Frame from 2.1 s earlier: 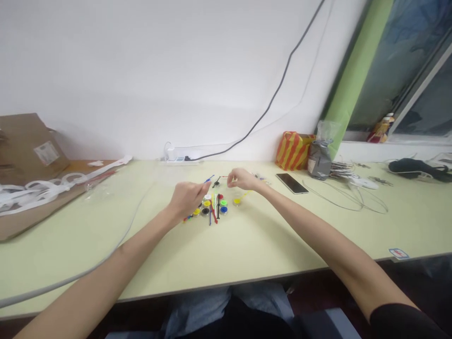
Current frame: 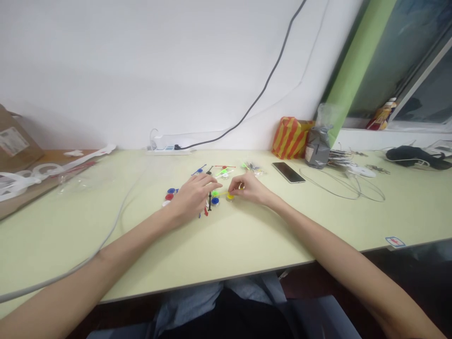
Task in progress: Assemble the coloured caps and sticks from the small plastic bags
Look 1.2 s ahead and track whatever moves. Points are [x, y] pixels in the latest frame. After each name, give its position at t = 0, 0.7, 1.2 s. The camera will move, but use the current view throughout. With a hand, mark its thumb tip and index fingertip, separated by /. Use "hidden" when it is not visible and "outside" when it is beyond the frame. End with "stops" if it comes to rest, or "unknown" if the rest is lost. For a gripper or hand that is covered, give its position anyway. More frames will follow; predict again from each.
left hand: [204, 193]/[223, 190] [213, 201]/[230, 201] [215, 199]/[229, 198]

